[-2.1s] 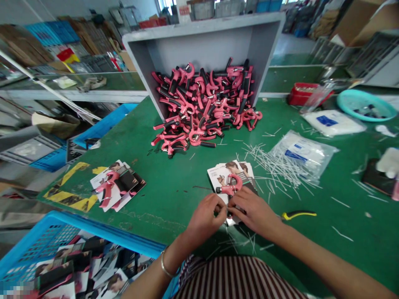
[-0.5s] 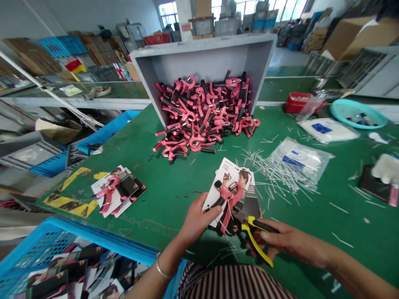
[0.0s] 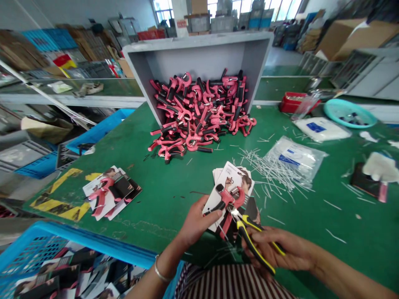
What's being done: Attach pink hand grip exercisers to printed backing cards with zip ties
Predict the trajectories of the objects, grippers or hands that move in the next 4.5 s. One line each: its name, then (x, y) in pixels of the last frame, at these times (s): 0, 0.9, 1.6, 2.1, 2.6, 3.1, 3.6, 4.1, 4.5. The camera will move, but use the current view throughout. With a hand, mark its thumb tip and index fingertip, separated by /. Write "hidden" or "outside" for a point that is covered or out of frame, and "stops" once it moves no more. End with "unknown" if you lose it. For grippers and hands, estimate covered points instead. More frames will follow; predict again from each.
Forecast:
pink hand grip on backing card: (229, 199) (218, 178) (220, 182) (150, 173) (97, 186) stops
yellow and black cutting pliers: (242, 223) (224, 230) (222, 227) (267, 228) (292, 219) stops
printed backing card: (251, 206) (251, 206) (251, 206) (251, 206) (251, 206) (251, 206) (240, 191) (216, 187) (206, 195)
white zip tie: hidden hidden hidden hidden hidden (287, 192) (261, 203) (252, 187) (232, 191)
left hand: (222, 211)/(221, 202) (209, 190)/(211, 181) (210, 195)/(212, 184) (159, 182)/(156, 177) unknown
right hand: (254, 237)/(244, 241) (234, 240)/(211, 244) (232, 235)/(216, 248) (264, 239)/(260, 228) (286, 187)/(285, 187) (295, 197)/(293, 197) (258, 202)/(253, 205) (257, 184)/(253, 183) (227, 189)/(223, 186)

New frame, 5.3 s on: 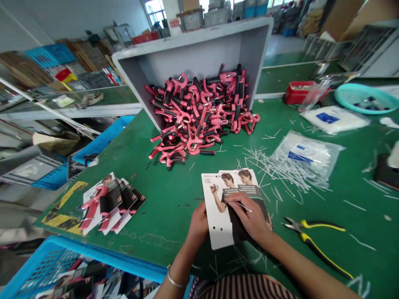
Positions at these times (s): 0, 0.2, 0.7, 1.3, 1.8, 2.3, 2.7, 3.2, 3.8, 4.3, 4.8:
printed backing card: (223, 209) (226, 210) (240, 216) (230, 218) (222, 210) (235, 205) (240, 206) (239, 196) (240, 214) (238, 220) (248, 219)
pink hand grip exerciser: (198, 147) (198, 147) (198, 147) (198, 147) (198, 147) (198, 147) (199, 154) (202, 164) stops
white zip tie: (240, 205) (241, 203) (239, 205) (236, 206) (229, 206) (239, 209) (245, 210) (238, 201) (238, 216) (245, 220) (246, 219)
white zip tie: hidden hidden hidden hidden hidden hidden hidden (255, 158) (255, 182) (231, 200) (231, 186)
left hand: (222, 211)/(220, 200) (218, 212)/(220, 204) (226, 228)/(237, 223) (222, 217)/(229, 213) (209, 207)/(211, 201) (226, 206)/(223, 201) (233, 218)/(227, 205) (224, 215)/(218, 202) (210, 198)/(214, 197) (219, 198)/(222, 196) (221, 185)/(228, 187)
right hand: (232, 202)/(227, 202) (236, 202)/(231, 202) (240, 204)/(236, 203) (234, 205)/(228, 208) (225, 208)/(224, 211) (246, 169)/(243, 170) (210, 159)/(211, 158) (257, 161)/(259, 164) (259, 181)/(256, 182) (247, 201)/(245, 202) (238, 195)/(238, 197)

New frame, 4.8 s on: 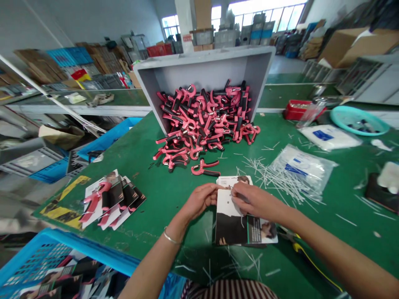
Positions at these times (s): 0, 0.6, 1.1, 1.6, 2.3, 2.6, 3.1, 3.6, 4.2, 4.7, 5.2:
printed backing card: (243, 220) (250, 223) (257, 227) (246, 233) (240, 237) (240, 236) (232, 204) (237, 209) stops
pink hand grip exerciser: (203, 169) (203, 169) (203, 169) (203, 169) (203, 169) (203, 169) (203, 167) (204, 153) (235, 208) stops
white zip tie: (242, 222) (244, 231) hidden hidden hidden hidden hidden hidden hidden hidden hidden
white zip tie: (229, 190) (240, 200) (254, 204) (229, 191) (226, 202) (231, 215) (236, 219) (239, 224) hidden hidden hidden
left hand: (220, 188)/(226, 192) (215, 217)/(218, 217) (220, 235)/(228, 223) (220, 216)/(228, 215) (221, 219)/(225, 215) (214, 213)/(215, 207) (217, 216)/(211, 214) (213, 217)/(209, 207) (221, 205)/(224, 199) (234, 199)/(237, 198) (236, 200)/(239, 199)
right hand: (236, 200)/(235, 202) (236, 203)/(237, 205) (234, 197)/(236, 196) (229, 197)/(227, 198) (226, 209)/(223, 208) (222, 221)/(223, 219) (220, 172)/(218, 170) (215, 161)/(215, 159) (255, 202)/(255, 207) (241, 209)/(237, 208) (239, 197)/(238, 199)

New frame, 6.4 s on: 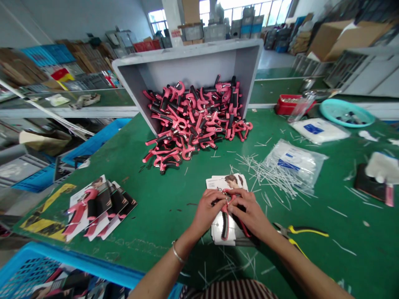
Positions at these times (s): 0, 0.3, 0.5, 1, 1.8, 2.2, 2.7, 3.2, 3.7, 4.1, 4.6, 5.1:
left hand: (227, 200)/(230, 200) (228, 202)/(231, 202) (229, 204)/(231, 206) (227, 200)/(230, 200) (238, 231)/(239, 233) (220, 233)/(217, 229) (213, 224)/(218, 223) (216, 224)/(220, 224) (218, 225)/(222, 225) (220, 226)/(224, 225) stops
right hand: (230, 206)/(229, 211) (229, 205)/(229, 210) (229, 203)/(229, 208) (229, 207)/(228, 209) (231, 201)/(229, 198) (231, 232)/(229, 230) (228, 228)/(226, 230) (229, 226)/(226, 229) (228, 229)/(225, 230) (231, 229)/(229, 231) (227, 232)/(223, 230) (231, 226)/(228, 228)

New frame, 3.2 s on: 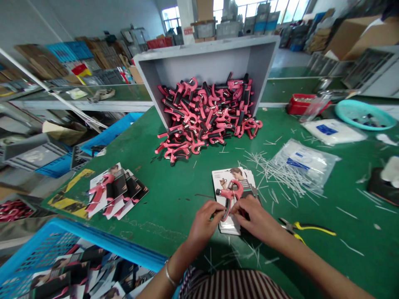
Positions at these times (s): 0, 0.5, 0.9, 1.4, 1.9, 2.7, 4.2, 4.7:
yellow and black cutting pliers: (297, 231) (297, 231) (297, 231) (297, 231) (297, 231) (297, 231) (297, 231) (305, 225)
white zip tie: (227, 212) (228, 215) (231, 216) (230, 217) (232, 213) (232, 212) (219, 207) (219, 211)
left hand: (224, 213)/(228, 213) (226, 214)/(229, 215) (228, 215)/(231, 214) (229, 214)/(231, 215) (230, 215)/(231, 216) (229, 214)/(230, 215) (218, 211)/(219, 203) (225, 210)/(222, 203)
right hand: (236, 216)/(234, 218) (236, 217)/(233, 218) (238, 218)/(236, 220) (235, 220)/(231, 219) (239, 216)/(235, 217) (240, 217)/(238, 218) (257, 221)/(254, 215) (312, 237)/(299, 229)

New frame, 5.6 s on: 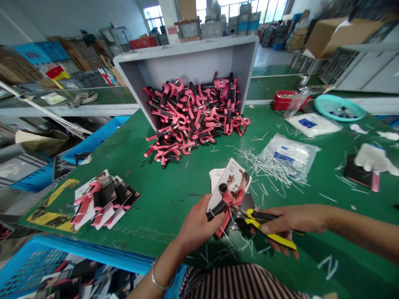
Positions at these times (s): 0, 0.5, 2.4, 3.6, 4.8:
yellow and black cutting pliers: (251, 217) (248, 219) (285, 208) stops
printed backing card: (228, 196) (228, 210) (76, 202) stops
pink hand grip exerciser: (228, 201) (228, 206) (75, 200) stops
white zip tie: hidden hidden hidden (228, 197) (250, 211)
left hand: (223, 214)/(220, 204) (220, 203)/(219, 204) (181, 189)/(181, 184) (222, 206)/(223, 211) (219, 201)/(217, 197)
right hand: (264, 231)/(254, 232) (265, 226)/(257, 223) (268, 177)/(263, 176) (244, 196)/(236, 191) (251, 208)/(245, 209)

